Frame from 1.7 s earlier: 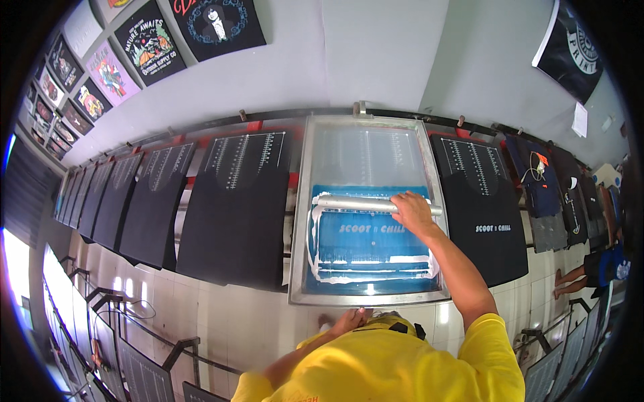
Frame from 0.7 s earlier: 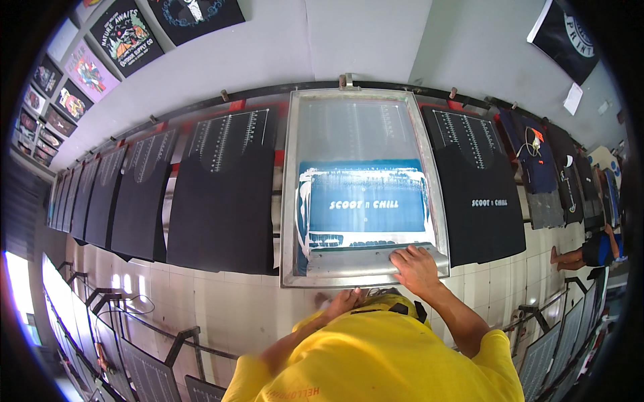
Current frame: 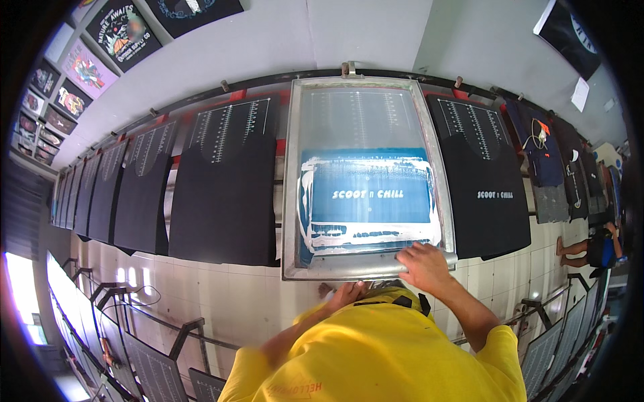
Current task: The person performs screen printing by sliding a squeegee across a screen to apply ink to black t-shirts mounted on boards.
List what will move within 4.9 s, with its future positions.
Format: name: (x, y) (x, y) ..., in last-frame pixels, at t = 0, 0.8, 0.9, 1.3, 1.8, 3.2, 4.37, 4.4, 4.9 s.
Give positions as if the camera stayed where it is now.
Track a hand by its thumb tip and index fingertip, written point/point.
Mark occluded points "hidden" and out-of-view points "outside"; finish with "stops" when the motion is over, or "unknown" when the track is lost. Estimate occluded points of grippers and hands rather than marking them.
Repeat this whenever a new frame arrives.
metal squeegee with green blade: (374, 265) (383, 250) (381, 241) (370, 190) (372, 258) stops
left hand: (363, 282)/(360, 294) (361, 282)/(360, 296) (362, 282)/(361, 298) (356, 283)/(358, 295) (365, 281)/(365, 291) (363, 284)/(365, 278) (278, 248)/(277, 242) (278, 248)/(277, 243) (276, 248)/(275, 247)
right hand: (402, 274)/(403, 259) (406, 255)/(404, 245) (405, 244)/(404, 234) (392, 200)/(392, 188) (392, 262)/(391, 253) (385, 281)/(388, 258) (446, 232)/(444, 226) stops

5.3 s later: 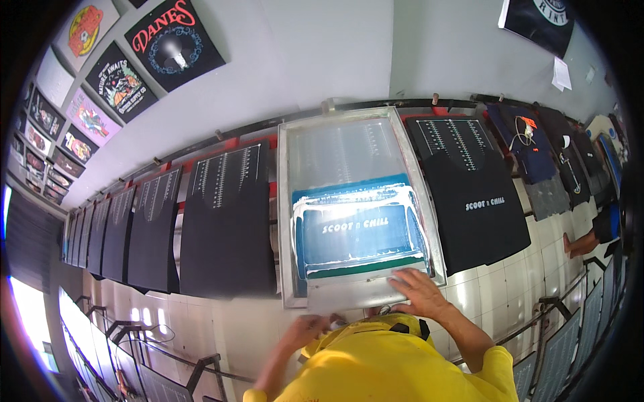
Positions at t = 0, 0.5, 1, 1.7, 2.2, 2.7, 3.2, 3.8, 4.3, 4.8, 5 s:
metal squeegee with green blade: (368, 288) (367, 271) (355, 214) (355, 217) (365, 262) (365, 266) (357, 266) (366, 282) (366, 276) (368, 294) (369, 292)
left hand: (324, 318)/(325, 324) (359, 302)/(364, 315) (358, 304)/(357, 319) (354, 304)/(357, 314) (356, 305)/(355, 313) (354, 302)/(359, 310) (318, 283)/(321, 267) (315, 285)/(319, 277) (314, 280)/(317, 272) (323, 307)/(325, 290) (328, 313)/(328, 292)
right hand: (401, 297)/(397, 277) (395, 280)/(392, 263) (380, 223)/(378, 211) (381, 219)/(377, 208) (392, 270)/(389, 258) (391, 274)/(390, 260) (396, 266)/(388, 251) (418, 282)/(414, 269) (420, 272)/(414, 260) (415, 303)/(413, 279) (408, 306)/(412, 279)

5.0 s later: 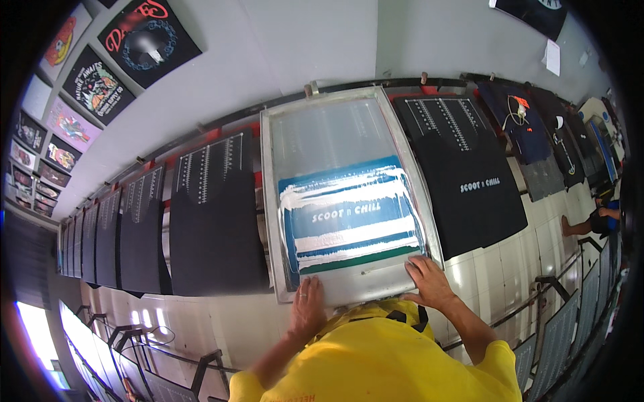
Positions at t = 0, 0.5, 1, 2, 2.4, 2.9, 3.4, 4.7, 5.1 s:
metal squeegee with green blade: (364, 280) (362, 282) (362, 282) (360, 266) (357, 246) (351, 215) (355, 244) (348, 207) (353, 239)
left hand: (323, 306)/(321, 284) (272, 276)/(270, 271) (270, 276)/(270, 274) (307, 287)/(311, 273) (302, 262)/(307, 251) (295, 235)/(300, 227) (298, 259)/(304, 247) (293, 222)/(299, 213) (296, 253)/(303, 243)
right hand: (406, 294)/(408, 266) (434, 234)/(433, 226) (436, 234)/(433, 226) (418, 266)/(415, 253) (413, 241)/(410, 232) (406, 216)/(403, 205) (411, 237)/(408, 231) (403, 206)/(401, 198) (411, 236)/(407, 227)

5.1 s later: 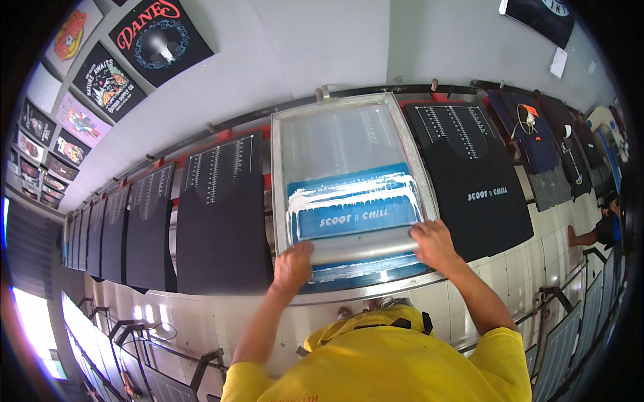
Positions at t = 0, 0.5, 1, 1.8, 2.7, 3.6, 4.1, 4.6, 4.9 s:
metal squeegee with green blade: (360, 245) (360, 220) (351, 208) (359, 200) (355, 181) (357, 212) (366, 259) (362, 257) (362, 255)
left hand: (303, 258)/(310, 248) (301, 239)/(308, 224) (298, 223)/(304, 210) (367, 303)/(374, 310) (368, 303)/(370, 317) (367, 302)/(377, 299) (366, 303)/(370, 309) (328, 280)/(324, 267) (315, 273)/(317, 264)
right hand: (418, 245)/(415, 235) (412, 222)/(410, 215) (377, 212)/(374, 202) (382, 205)/(381, 194) (381, 184)/(380, 175) (379, 217)/(376, 205) (390, 265)/(386, 253) (388, 264)/(382, 249) (412, 255)/(405, 238)

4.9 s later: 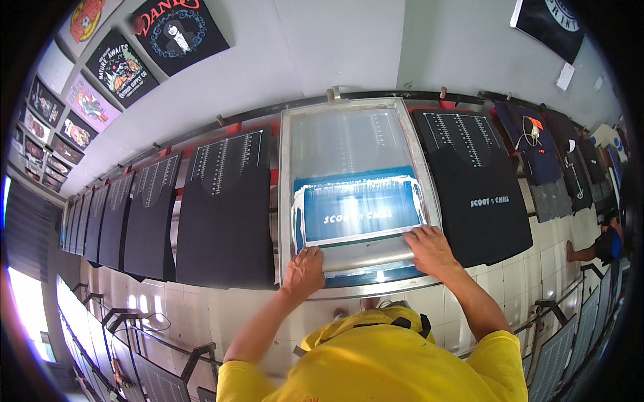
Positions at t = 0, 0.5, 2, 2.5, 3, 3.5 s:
metal squeegee with green blade: (364, 252) (365, 265) (358, 208) (366, 269) (367, 276) (372, 280)
left hand: (317, 268)/(319, 259) (313, 274)/(320, 261) (306, 219)/(312, 210) (305, 278)/(313, 264) (309, 298)/(319, 277) (282, 271)/(274, 256)
right hand: (414, 255)/(407, 238) (417, 263)/(415, 255) (405, 212)/(405, 205) (411, 271)/(413, 266) (392, 297)/(405, 271) (425, 255)/(432, 246)

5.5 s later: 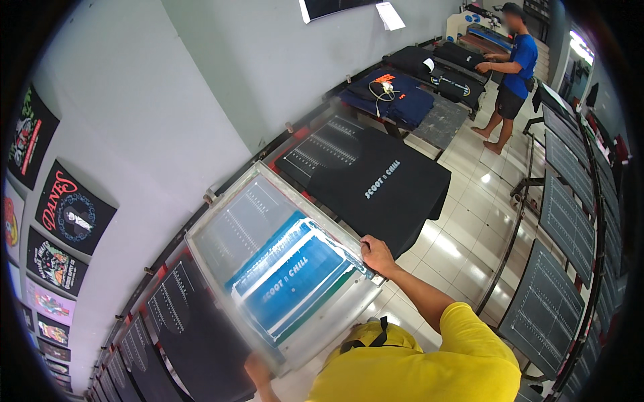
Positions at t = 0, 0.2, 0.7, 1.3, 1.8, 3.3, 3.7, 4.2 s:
metal squeegee with green blade: (329, 319) (329, 319) (329, 319) (329, 319) (329, 319) (328, 318) (318, 341) (298, 371)
aluminium printing screen with blue stencil: (275, 262) (274, 262) (275, 261) (276, 262) (275, 262) (271, 263) (249, 277) (212, 345)
left hand: (254, 351)/(258, 351) (254, 352)/(258, 351) (254, 350)/(259, 352) (252, 351)/(257, 353) (254, 351)/(259, 354) (247, 350)/(255, 349) (229, 376)/(239, 371) outside
right hand: (364, 244)/(363, 241) (364, 244)/(363, 241) (365, 244)/(363, 241) (364, 244)/(362, 241) (364, 244)/(362, 240) (361, 242)/(362, 248) (344, 260)/(343, 265) (287, 314)/(288, 317)

